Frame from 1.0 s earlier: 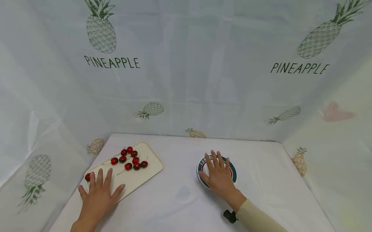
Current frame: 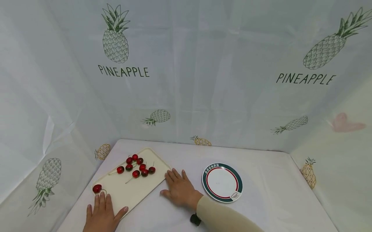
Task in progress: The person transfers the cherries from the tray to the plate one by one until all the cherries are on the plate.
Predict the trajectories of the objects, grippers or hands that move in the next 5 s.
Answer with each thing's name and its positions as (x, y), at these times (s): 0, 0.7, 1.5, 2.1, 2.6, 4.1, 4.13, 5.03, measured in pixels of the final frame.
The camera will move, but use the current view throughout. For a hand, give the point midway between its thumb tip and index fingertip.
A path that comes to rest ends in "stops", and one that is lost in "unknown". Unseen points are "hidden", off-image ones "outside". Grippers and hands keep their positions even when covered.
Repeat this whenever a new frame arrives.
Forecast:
cream rectangular tray: (129, 183) (148, 182) (151, 183) (168, 184) (170, 183) (174, 183) stops
red cherry with stem: (97, 189) (119, 196) (121, 200) (146, 209) (149, 209) (153, 210) stops
red cherry with stem: (120, 169) (136, 173) (136, 175) (152, 181) (156, 179) (160, 180) stops
red cherry with stem: (136, 174) (153, 171) (154, 173) (170, 175) (172, 175) (175, 175) stops
left hand: (115, 207) (155, 221) (128, 177) (142, 190) (146, 186) (150, 187) (150, 187) unknown
right hand: (163, 186) (179, 170) (163, 198) (188, 195) (191, 196) (250, 176) (249, 177) (241, 182)

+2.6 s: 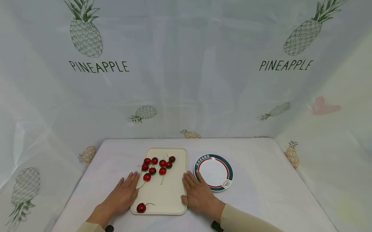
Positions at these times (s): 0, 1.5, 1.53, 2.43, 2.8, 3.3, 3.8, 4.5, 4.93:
right hand: (183, 190) (239, 165) (238, 165) (230, 171) stops

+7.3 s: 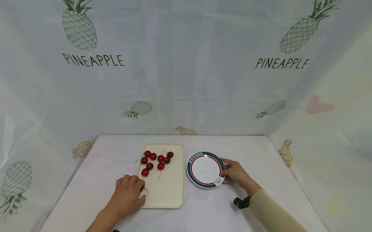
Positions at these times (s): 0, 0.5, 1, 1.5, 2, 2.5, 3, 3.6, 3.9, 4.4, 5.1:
red cherry with stem: (142, 188) (141, 186) (140, 185) (139, 186) (141, 184) (144, 183) (152, 173) (173, 160) (185, 157) (202, 156) (207, 160)
left hand: (142, 195) (148, 196) (138, 199) (133, 200) (133, 197) (134, 190) (142, 180) (164, 165) (178, 161) (197, 158) (201, 160)

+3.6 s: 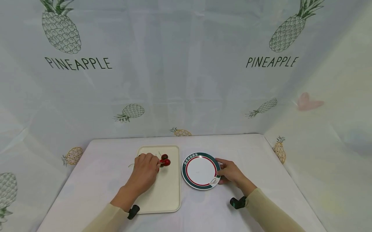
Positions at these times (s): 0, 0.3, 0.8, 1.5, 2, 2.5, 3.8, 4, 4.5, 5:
red cherry with stem: (166, 162) (179, 159) (196, 157) (201, 161) stops
left hand: (158, 168) (172, 164) (191, 160) (196, 161) (196, 162) (196, 162) (132, 179) (130, 185) (131, 191) (131, 190)

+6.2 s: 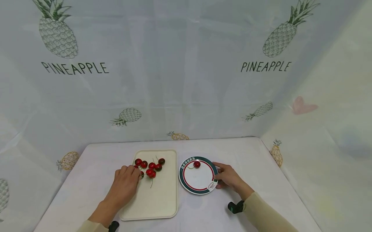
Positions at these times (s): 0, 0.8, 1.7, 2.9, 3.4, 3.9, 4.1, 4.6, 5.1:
red cherry with stem: (149, 172) (188, 166) (203, 168) stops
left hand: (138, 180) (178, 170) (196, 170) (198, 170) (194, 170) (175, 171) (164, 171) (150, 182) (149, 186)

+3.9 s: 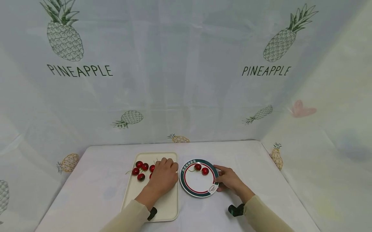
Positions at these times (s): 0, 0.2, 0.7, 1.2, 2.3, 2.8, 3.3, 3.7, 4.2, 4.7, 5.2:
red cherry with stem: (151, 177) (151, 177) (151, 177) (151, 177) (153, 176) (156, 173) (165, 170) (180, 170) (201, 173) (208, 174) (210, 175)
left hand: (176, 173) (165, 173) (151, 184) (150, 188) (144, 185) (145, 182) (152, 177) (169, 175) (191, 176) (200, 177) (202, 178)

